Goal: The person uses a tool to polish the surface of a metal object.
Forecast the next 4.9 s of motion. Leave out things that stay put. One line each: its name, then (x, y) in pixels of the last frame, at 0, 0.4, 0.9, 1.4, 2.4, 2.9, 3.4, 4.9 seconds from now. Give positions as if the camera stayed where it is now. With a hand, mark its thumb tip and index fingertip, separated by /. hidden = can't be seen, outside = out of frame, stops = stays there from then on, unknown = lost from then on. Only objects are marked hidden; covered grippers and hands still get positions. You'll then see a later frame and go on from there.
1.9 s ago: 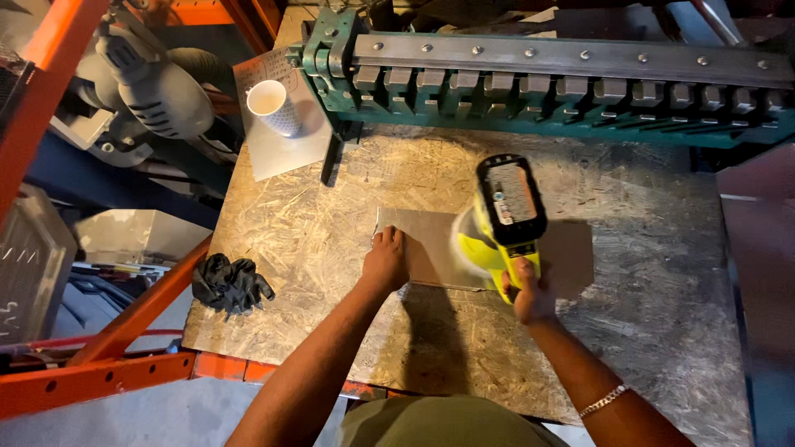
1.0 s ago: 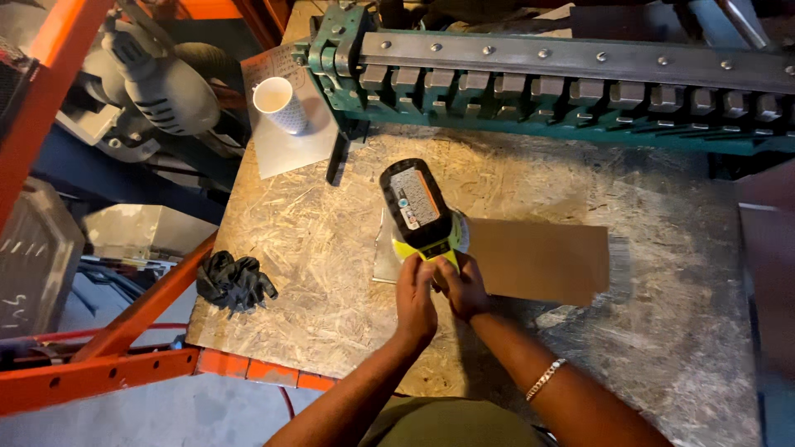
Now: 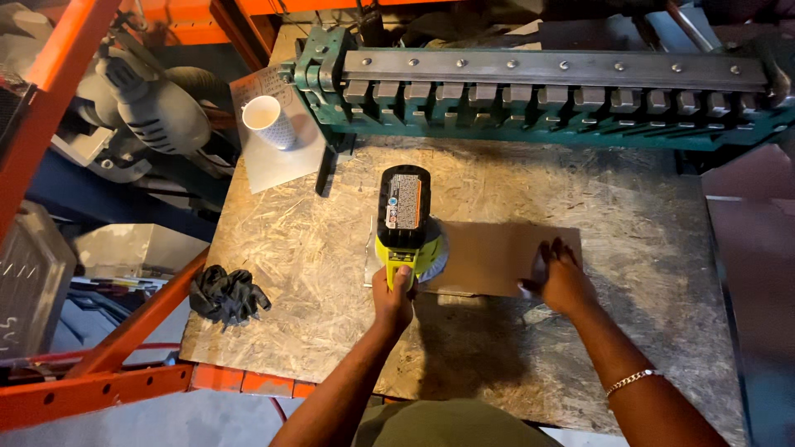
yellow-green cordless polisher: (406, 230) (401, 224) (403, 217) (402, 236) (462, 237) (417, 240) (394, 244) (394, 233)
left hand: (404, 264)/(410, 278) (397, 257)/(403, 271) (398, 246)/(402, 261) (403, 266)/(403, 276) (460, 276)/(458, 292) (405, 283)/(412, 290) (386, 289)/(395, 297) (394, 269)/(403, 286)

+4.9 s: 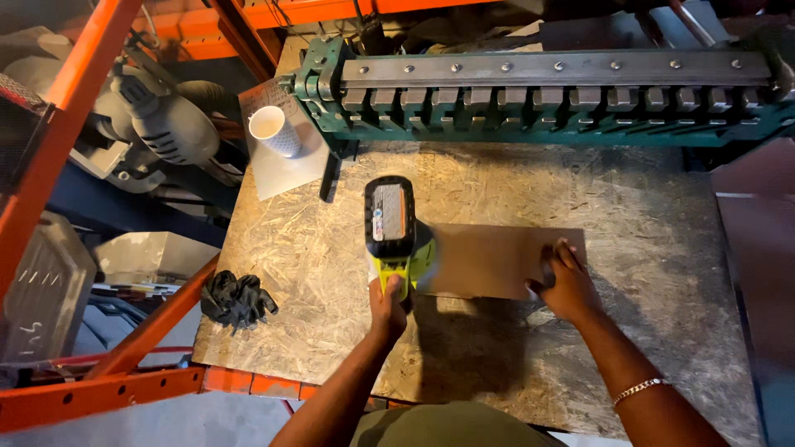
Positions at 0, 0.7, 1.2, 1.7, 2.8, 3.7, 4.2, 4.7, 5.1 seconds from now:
yellow-green cordless polisher: (395, 238) (450, 225) (511, 239) (471, 234) (403, 234) (504, 240) (507, 245) (513, 244) (559, 242)
left hand: (395, 274)/(404, 290) (444, 254)/(447, 274) (515, 279)/(504, 299) (463, 269)/(457, 286) (402, 272)/(407, 283) (512, 285)/(503, 304) (428, 266)/(422, 244) (419, 283)/(409, 243) (417, 283)/(409, 243)
right hand: (529, 288)/(545, 248) (544, 274)/(541, 248) (560, 289)/(557, 237) (570, 279)/(558, 245) (559, 275)/(554, 244) (566, 281)/(552, 245) (484, 272)/(475, 283) (500, 289)/(516, 291) (544, 274)/(553, 294)

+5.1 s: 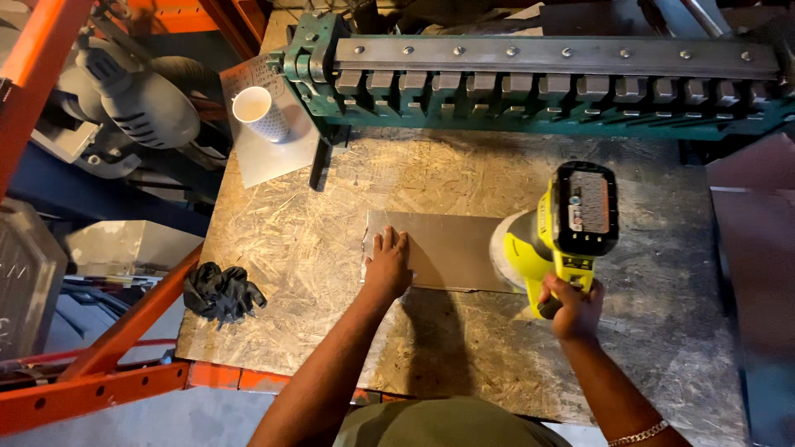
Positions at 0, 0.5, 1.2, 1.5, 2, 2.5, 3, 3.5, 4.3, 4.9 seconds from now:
yellow-green cordless polisher: (559, 236) (567, 233) (493, 224) (520, 240) (578, 235) (548, 233) (478, 230) (482, 227) (447, 227) (406, 218)
left hand: (412, 275)/(403, 234) (412, 274)/(404, 233) (415, 275)/(404, 233) (412, 275)/(404, 234) (414, 276)/(404, 236) (412, 276)/(403, 235) (408, 269)/(405, 238) (494, 270)/(488, 268) (439, 262)/(441, 276) (397, 249)/(405, 268)
right hand: (543, 268)/(552, 288) (539, 258)/(563, 267) (483, 263)/(496, 292) (558, 268)/(532, 293) (568, 271)/(586, 274) (522, 267)/(536, 274) (464, 272)/(475, 280) (534, 281)/(546, 247) (535, 285)/(547, 254) (533, 286)/(546, 256)

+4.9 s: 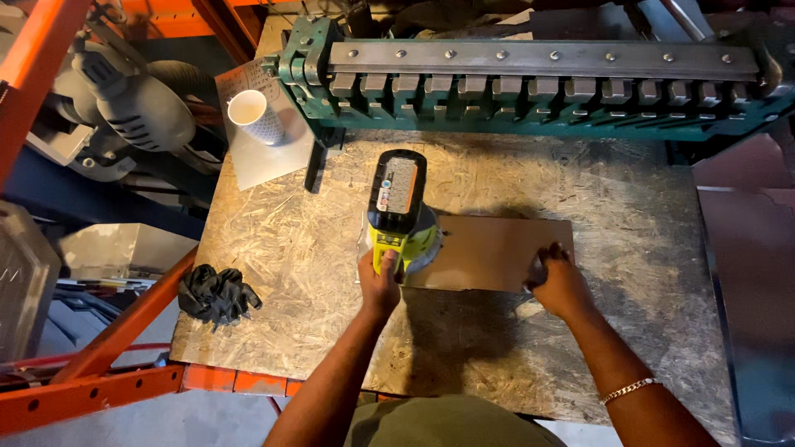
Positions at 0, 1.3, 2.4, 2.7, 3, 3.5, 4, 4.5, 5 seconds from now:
yellow-green cordless polisher: (400, 217) (376, 237) (435, 228) (461, 230) (469, 231) (470, 231) (504, 230) (548, 231) (569, 234)
left hand: (391, 247)/(399, 267) (365, 275)/(373, 289) (439, 265)/(436, 278) (468, 267)/(464, 281) (468, 268)/(474, 277) (396, 275)/(388, 243) stops
right hand: (526, 284)/(538, 254) (528, 284)/(535, 264) (529, 285)/(537, 255) (530, 282)/(539, 252) (520, 263)/(524, 256) (467, 265)/(468, 281) (521, 260)/(524, 267) (567, 258)/(561, 271) (586, 263)/(580, 275)

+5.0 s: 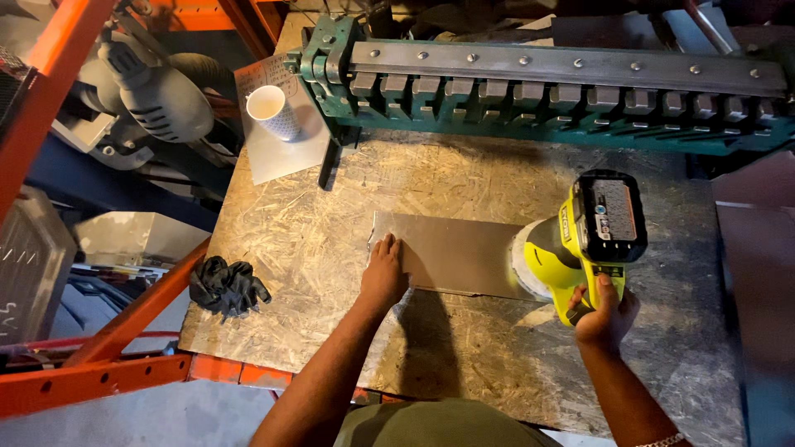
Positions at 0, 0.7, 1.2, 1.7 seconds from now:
yellow-green cordless polisher: (584, 243) (551, 244) (488, 232) (492, 229)
left hand: (408, 280)/(398, 242) (409, 279)/(400, 241) (409, 276)/(402, 241) (507, 281)/(498, 273)
right hand: (601, 273)/(593, 285) (551, 276)/(542, 289) (496, 254)/(489, 277) (529, 268)/(542, 247)

